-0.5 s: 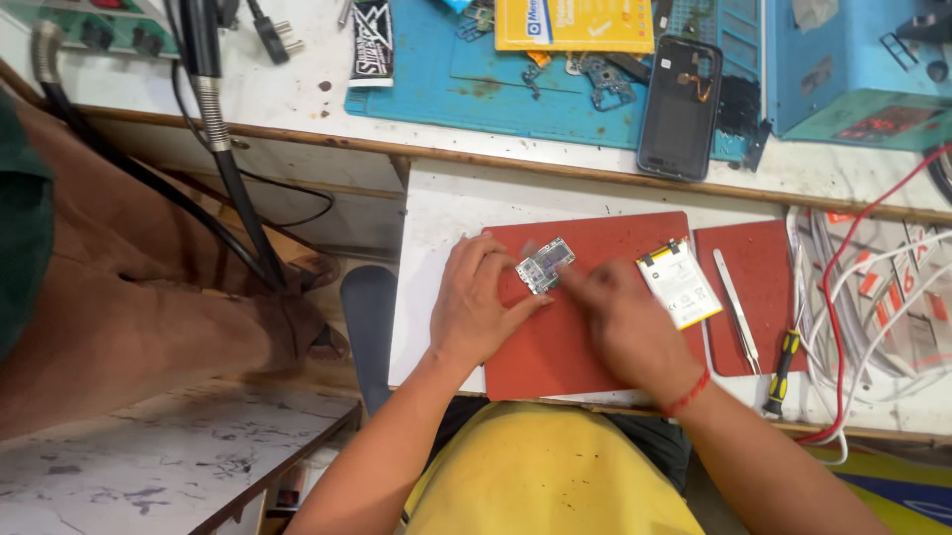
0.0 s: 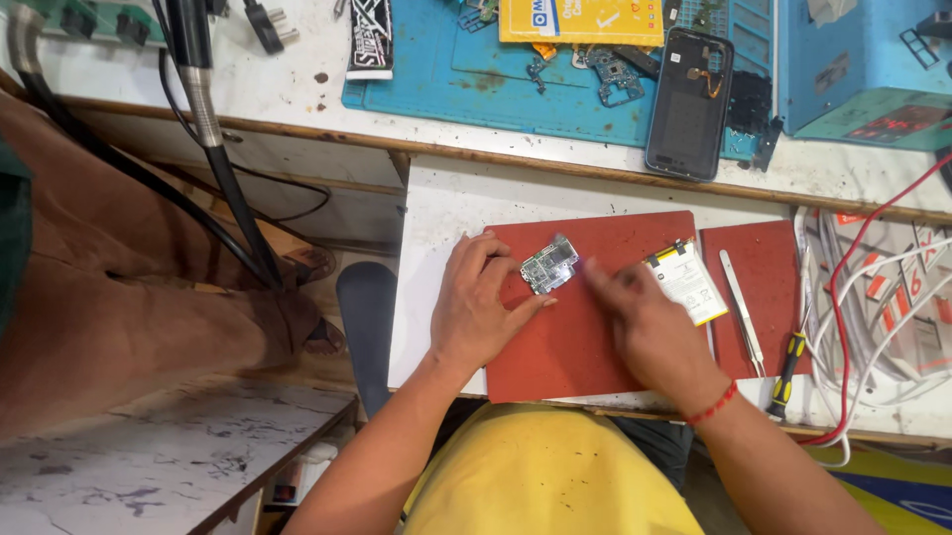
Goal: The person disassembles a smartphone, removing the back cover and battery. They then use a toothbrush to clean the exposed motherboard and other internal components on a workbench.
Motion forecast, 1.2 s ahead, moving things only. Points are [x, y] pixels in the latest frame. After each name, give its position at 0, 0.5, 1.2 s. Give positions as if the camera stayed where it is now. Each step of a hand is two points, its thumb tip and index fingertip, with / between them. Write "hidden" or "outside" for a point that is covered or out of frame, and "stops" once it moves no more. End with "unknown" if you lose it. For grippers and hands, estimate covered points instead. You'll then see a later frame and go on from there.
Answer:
purple toothbrush: [583, 267] [537, 288] [553, 273]
left hand: [550, 305]/[518, 273] [542, 302]/[514, 258] [538, 300]/[508, 239]
right hand: [620, 314]/[589, 266] [587, 333]/[550, 295] [600, 325]/[566, 277]

